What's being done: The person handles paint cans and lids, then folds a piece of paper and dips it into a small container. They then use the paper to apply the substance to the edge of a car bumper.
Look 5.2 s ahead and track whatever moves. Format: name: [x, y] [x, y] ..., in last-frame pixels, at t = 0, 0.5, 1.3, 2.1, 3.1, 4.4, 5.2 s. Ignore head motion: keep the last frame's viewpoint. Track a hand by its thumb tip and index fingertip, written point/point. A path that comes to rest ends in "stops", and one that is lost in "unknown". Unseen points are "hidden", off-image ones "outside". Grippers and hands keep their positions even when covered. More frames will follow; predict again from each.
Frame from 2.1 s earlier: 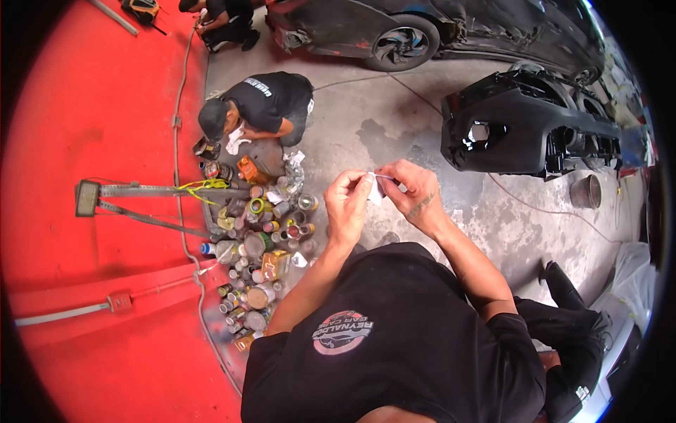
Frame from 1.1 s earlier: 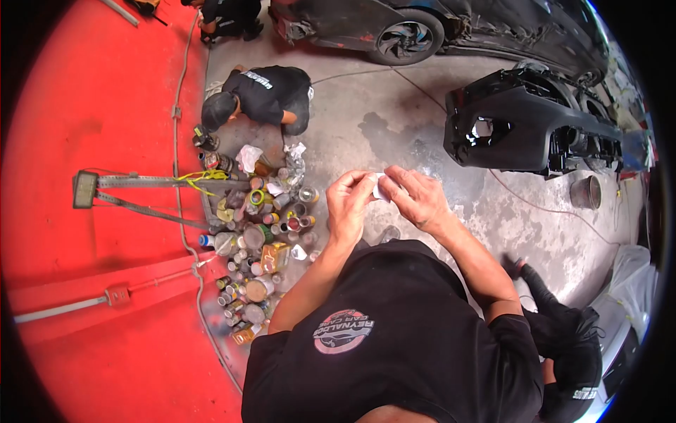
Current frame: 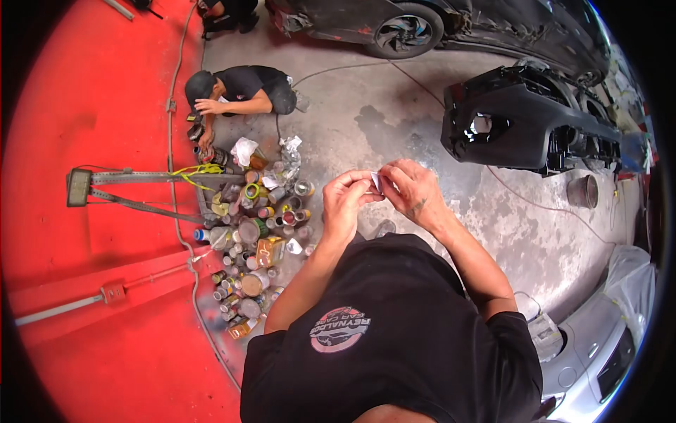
small piece of white paper: [376, 181] [382, 177] [386, 171] [390, 166] [389, 179] stops
left hand: [365, 175]/[373, 173] [375, 172]/[378, 169] [376, 165]/[378, 161] [379, 164]/[382, 161] [380, 176]/[383, 167] stops
right hand: [385, 182]/[386, 174] [392, 176]/[388, 168] [389, 164]/[387, 164] [391, 170]/[389, 159] [391, 171]/[386, 173] [392, 169]/[389, 169] [392, 170]/[396, 169]

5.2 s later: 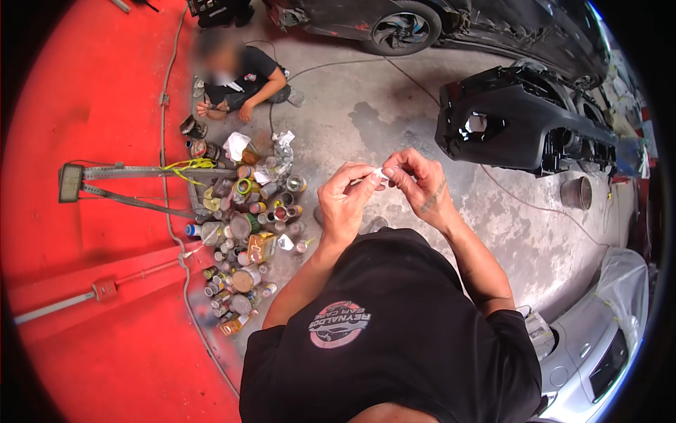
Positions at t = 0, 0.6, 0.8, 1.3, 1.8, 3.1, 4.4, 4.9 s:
small piece of white paper: [380, 174] [386, 164] [388, 163] [386, 159] [383, 162] [381, 170] [369, 173] [366, 173]
left hand: [374, 173]/[376, 167] [374, 173]/[374, 164] [378, 171]/[376, 162] [376, 169]/[374, 158] [369, 168]/[368, 163] [366, 173]/[363, 165] [357, 174]/[356, 166] [354, 172]/[354, 167]
right hand: [387, 168]/[390, 167] [385, 171]/[386, 163] [389, 165]/[390, 162] [387, 158]/[387, 159] [384, 165]/[380, 159] [379, 170]/[375, 170] [372, 174]/[368, 177] [368, 171]/[369, 170]

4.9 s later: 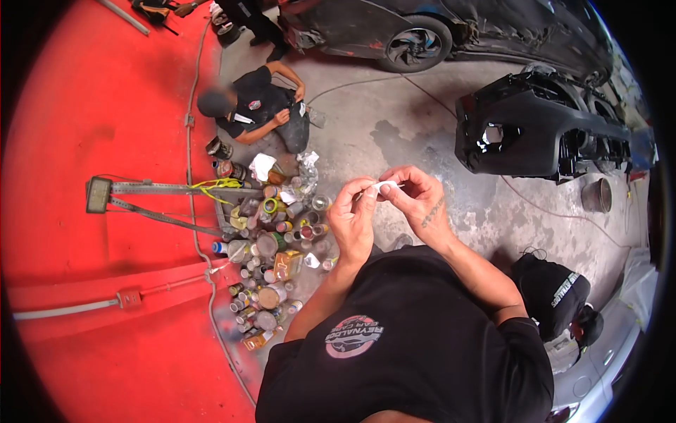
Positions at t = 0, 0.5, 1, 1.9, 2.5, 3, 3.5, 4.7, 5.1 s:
small piece of white paper: [384, 186] [382, 191] [376, 196] [380, 197] [379, 199] [380, 199] [388, 197] [390, 195] [391, 192]
left hand: [373, 186]/[373, 182] [369, 192]/[372, 188] [365, 197]/[367, 190] [369, 200]/[367, 195] [372, 198]/[373, 195] [372, 199]/[372, 195] [379, 200]/[376, 192] [385, 197]/[382, 187] [375, 193]/[382, 193]
right hand: [386, 185]/[387, 183] [385, 189]/[385, 186] [383, 197]/[385, 195] [387, 193]/[388, 194] [388, 197]/[384, 194] [388, 195]/[386, 192] [392, 198]/[389, 191] [396, 190]/[392, 192] [394, 190]/[392, 191]

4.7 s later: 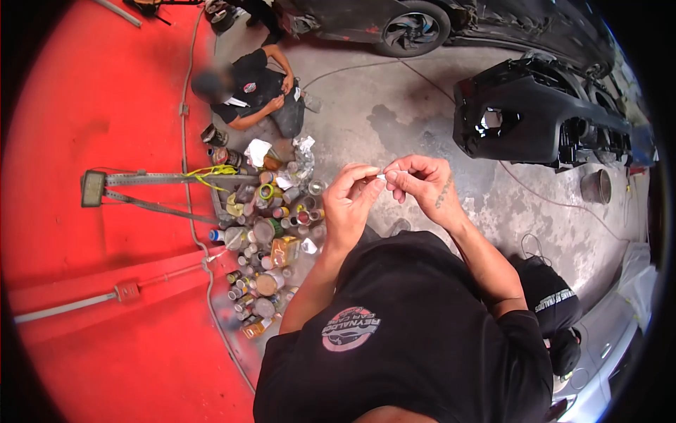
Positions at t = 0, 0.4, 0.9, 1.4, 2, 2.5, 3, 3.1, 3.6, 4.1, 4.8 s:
left hand: [379, 178]/[376, 168] [369, 173]/[377, 174] [379, 178]/[378, 170] [378, 183]/[377, 176] [378, 180]/[379, 183] [379, 185]/[375, 171] [380, 186]/[377, 184] [367, 183]/[366, 178] [382, 179]/[381, 174] stops
right hand: [391, 171]/[386, 173] [389, 171]/[387, 171] [393, 169]/[389, 173] [390, 173]/[386, 175] [393, 186]/[389, 179] [389, 177]/[392, 181] [391, 179]/[393, 179] [398, 170]/[399, 171] [388, 173]/[397, 178] stops

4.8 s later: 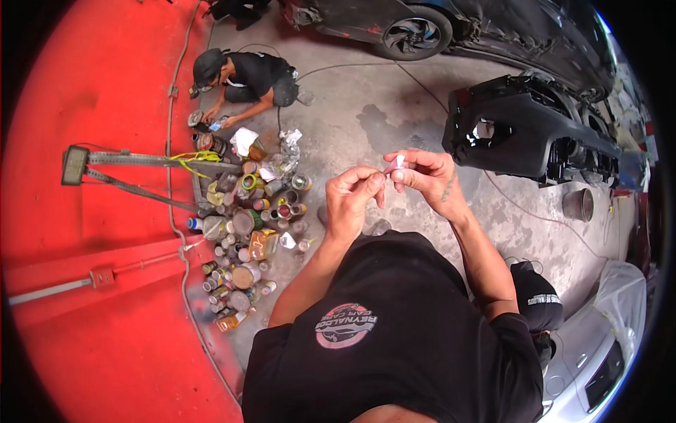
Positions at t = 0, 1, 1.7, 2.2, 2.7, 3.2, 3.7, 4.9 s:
small piece of white paper: [397, 165] [396, 165] [356, 184] [365, 226] [350, 234] [340, 227] [311, 217] [421, 179]
small round open metal tin: [257, 253] [257, 253] [257, 253] [257, 253] [257, 253] [257, 251] [254, 234] [416, 170]
left hand: [378, 173]/[384, 176] [371, 175]/[377, 176] [343, 186]/[352, 188] [293, 238]/[288, 236] [259, 249]/[251, 251] [261, 248]/[250, 248] [259, 234]/[247, 227] [412, 182]/[427, 157]
right hand: [394, 170]/[387, 161] [395, 163]/[390, 160] [356, 180]/[354, 177] [363, 224]/[363, 224] [350, 233]/[349, 232] [341, 225]/[340, 224] [312, 216]/[311, 215] [425, 177]/[419, 175]

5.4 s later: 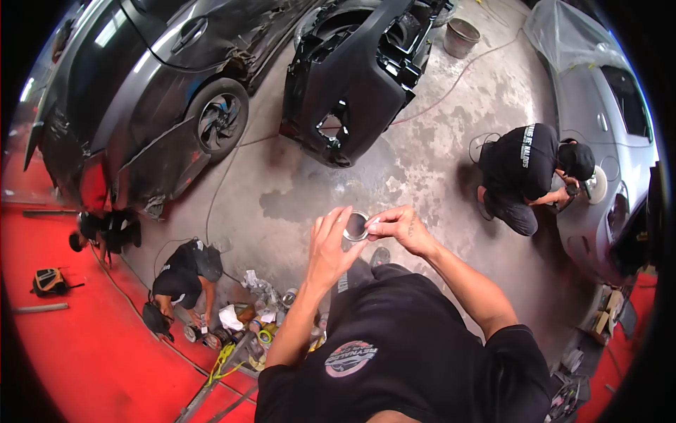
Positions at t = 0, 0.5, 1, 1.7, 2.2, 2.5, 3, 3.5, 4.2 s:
small piece of white paper: [371, 226] [394, 153] [447, 107] [496, 57] [468, 20] [454, 17] [419, 26] [407, 26] [406, 26]
small round open metal tin: [355, 226] [375, 152] [431, 102] [475, 50] [452, 27] [437, 29] [408, 35] [400, 36] [399, 34]
left hand: [359, 240]/[348, 204] [371, 170]/[370, 130] [429, 111]/[431, 87] [477, 53]/[468, 40] [454, 28]/[447, 22] [441, 29]/[429, 23] [411, 35]/[400, 30] [402, 35]/[389, 31] [403, 33]/[389, 30]
right hand: [371, 225]/[367, 223] [394, 149]/[389, 151] [449, 104]/[443, 107] [498, 57]/[494, 55] [470, 21]/[466, 17] [453, 18]/[450, 15] [420, 28]/[416, 22] [408, 28]/[404, 23] [406, 28]/[402, 23]

